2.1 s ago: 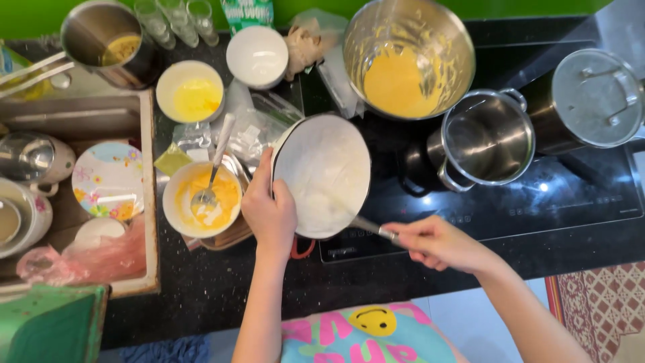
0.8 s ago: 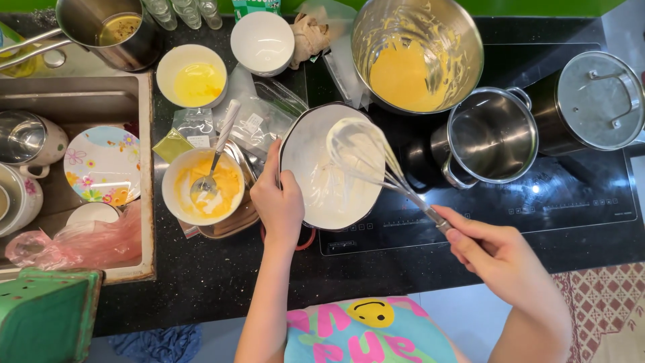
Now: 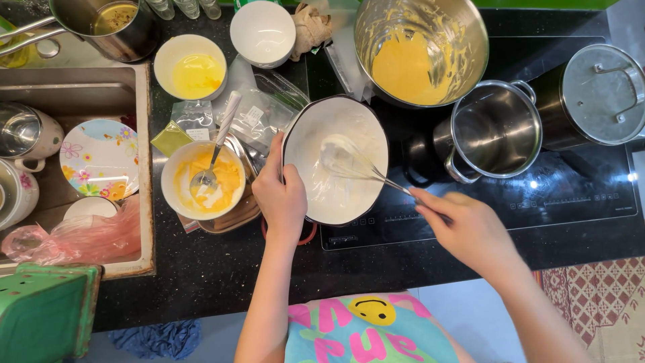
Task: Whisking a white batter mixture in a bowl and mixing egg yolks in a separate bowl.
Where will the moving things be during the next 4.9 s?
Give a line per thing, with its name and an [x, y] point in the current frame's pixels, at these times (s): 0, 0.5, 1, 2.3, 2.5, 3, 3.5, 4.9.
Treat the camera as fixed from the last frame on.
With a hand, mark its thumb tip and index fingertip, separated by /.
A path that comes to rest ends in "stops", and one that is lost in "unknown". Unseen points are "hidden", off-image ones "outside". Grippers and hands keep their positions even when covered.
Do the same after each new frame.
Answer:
metal whisk: [386, 180] [364, 212] [407, 200] [362, 212] [363, 212] [373, 206] [363, 208] [363, 208]
right hand: [421, 212]/[413, 188] [405, 226]/[382, 230] [454, 224]/[426, 225] [398, 233]/[387, 220] [392, 233]/[381, 222] [411, 224]/[407, 238] [392, 230]/[396, 243] [397, 231]/[388, 217]

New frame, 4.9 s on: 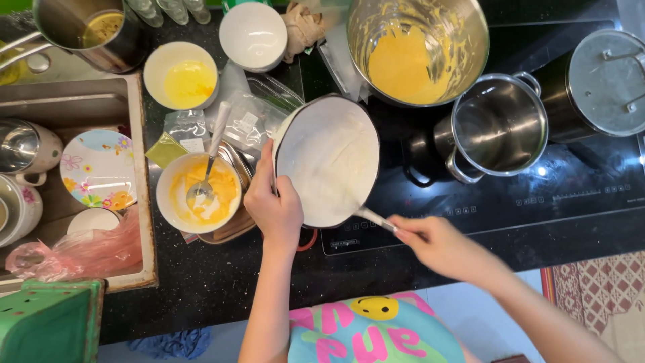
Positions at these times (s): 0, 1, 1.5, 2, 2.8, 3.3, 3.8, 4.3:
metal whisk: [363, 212] [375, 194] [373, 185] [368, 194] [371, 182] [370, 196] [366, 203] [380, 175]
left hand: [276, 177]/[270, 140] [277, 178]/[270, 142] [274, 177]/[268, 140] [274, 175]/[265, 139] [272, 182]/[262, 143] [278, 178]/[270, 141] [276, 175]/[265, 142] [297, 184]/[277, 160]
right hand: [398, 235]/[390, 219] [406, 213]/[406, 230] [395, 209]/[388, 196] [390, 210]/[396, 218] [403, 201]/[389, 195] [399, 221]/[389, 218] [397, 224]/[387, 216] [411, 195]/[405, 169]

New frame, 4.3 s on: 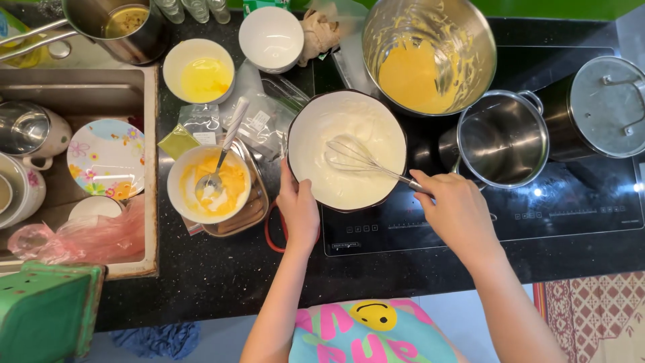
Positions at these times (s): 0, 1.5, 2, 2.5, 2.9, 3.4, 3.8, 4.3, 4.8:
large white bowl with dark rim: [346, 151] [279, 147] stops
metal whisk: [391, 174] [315, 177] stops
metal spoon with white handle: [225, 149] [221, 186] [212, 169] [214, 172] [210, 168] [212, 134] [224, 137] [218, 194] [226, 199]
left hand: [305, 180]/[287, 156] [232, 201]/[130, 168] [235, 203]/[130, 180] stops
right hand: [416, 197]/[412, 172] [227, 188]/[216, 185] [214, 175]/[205, 173] [213, 171]/[212, 172] [205, 175]/[208, 172] [201, 120]/[205, 127] [216, 122]/[219, 125] [210, 207]/[213, 195] [220, 223]/[228, 203]

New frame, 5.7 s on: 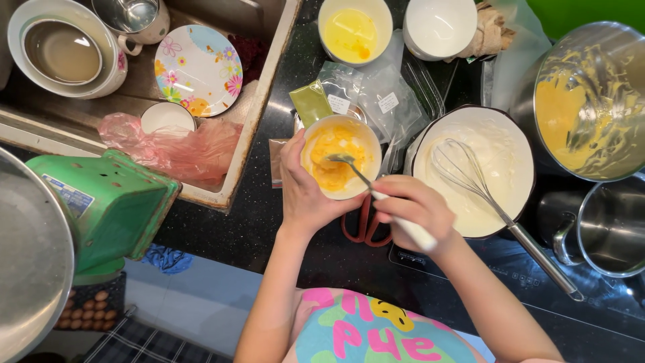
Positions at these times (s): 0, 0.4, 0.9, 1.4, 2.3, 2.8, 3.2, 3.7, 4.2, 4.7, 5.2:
metal spoon with white handle: [377, 194] [364, 202] [374, 201] [385, 183] [370, 169] [398, 154] [411, 148] [384, 197] [387, 161] [352, 152] [389, 143]
left hand: [367, 188]/[302, 136] [367, 189]/[304, 137] [363, 189]/[303, 136] [365, 185]/[301, 134] [363, 187]/[303, 131] [362, 186]/[303, 131] [365, 187]/[304, 132] [365, 189]/[302, 133] [361, 194]/[286, 139] [356, 199]/[281, 128] [356, 202]/[302, 130]
right hand: [377, 209]/[381, 200] [366, 216]/[368, 212] [378, 218]/[376, 212] [387, 195]/[390, 192] [378, 188]/[372, 177] [416, 152]/[407, 150] [423, 151]/[420, 145] [392, 217]/[389, 210] [409, 176]/[396, 150] [377, 159]/[354, 145] [415, 156]/[399, 145]

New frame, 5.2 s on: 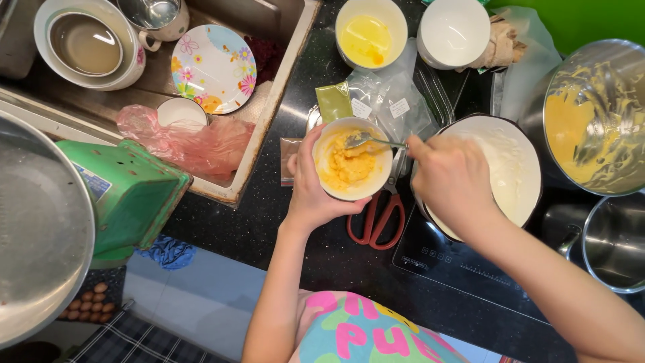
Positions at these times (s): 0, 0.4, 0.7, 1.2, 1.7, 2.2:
metal spoon with white handle: [401, 145] [407, 178] [401, 196] [395, 181] [385, 198] [387, 191]
right hand: [427, 159]/[411, 148] [414, 191]/[410, 187] [413, 213]/[406, 197] [406, 198]/[402, 182] [404, 223]/[390, 194] [394, 196]/[390, 193]

